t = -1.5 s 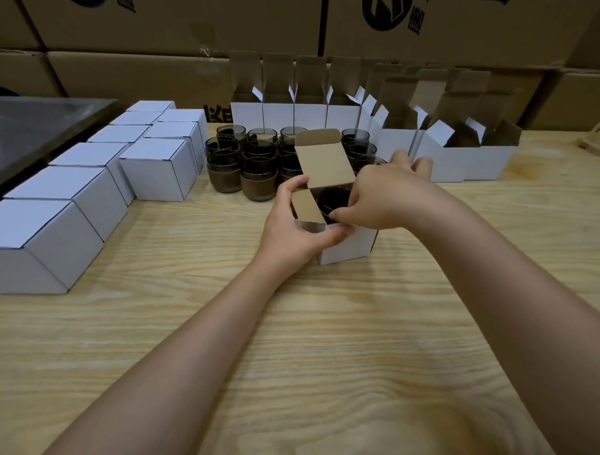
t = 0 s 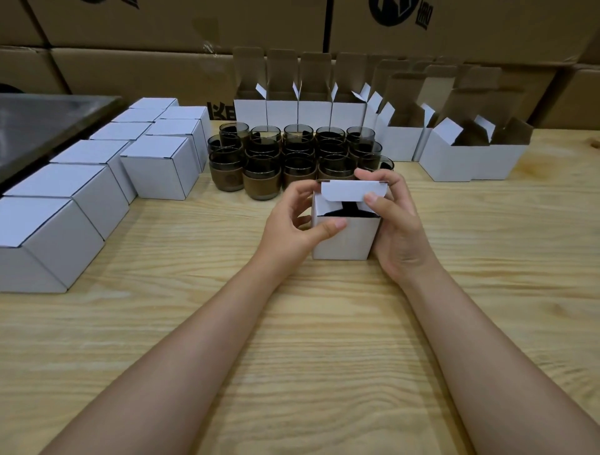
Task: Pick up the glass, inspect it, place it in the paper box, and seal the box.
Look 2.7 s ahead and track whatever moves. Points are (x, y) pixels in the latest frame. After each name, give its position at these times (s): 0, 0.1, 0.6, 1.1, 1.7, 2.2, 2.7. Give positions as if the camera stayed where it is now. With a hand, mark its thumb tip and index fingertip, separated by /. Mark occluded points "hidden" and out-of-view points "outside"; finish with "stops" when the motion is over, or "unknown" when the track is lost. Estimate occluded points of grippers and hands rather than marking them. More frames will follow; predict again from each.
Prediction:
small white paper box: (346, 223) (346, 223) (344, 221) (345, 221) (312, 218) (148, 215) (142, 187)
left hand: (344, 223)/(323, 187) (343, 222)/(316, 184) (343, 223)/(325, 195) (329, 204)/(327, 206) (332, 236)/(307, 220) (161, 222)/(137, 211) (159, 192)/(134, 178)
right hand: (364, 199)/(365, 179) (362, 204)/(363, 186) (363, 209)/(364, 209) (369, 211)/(359, 203) (359, 204)/(334, 189) (356, 208)/(337, 196) (367, 201)/(352, 201)

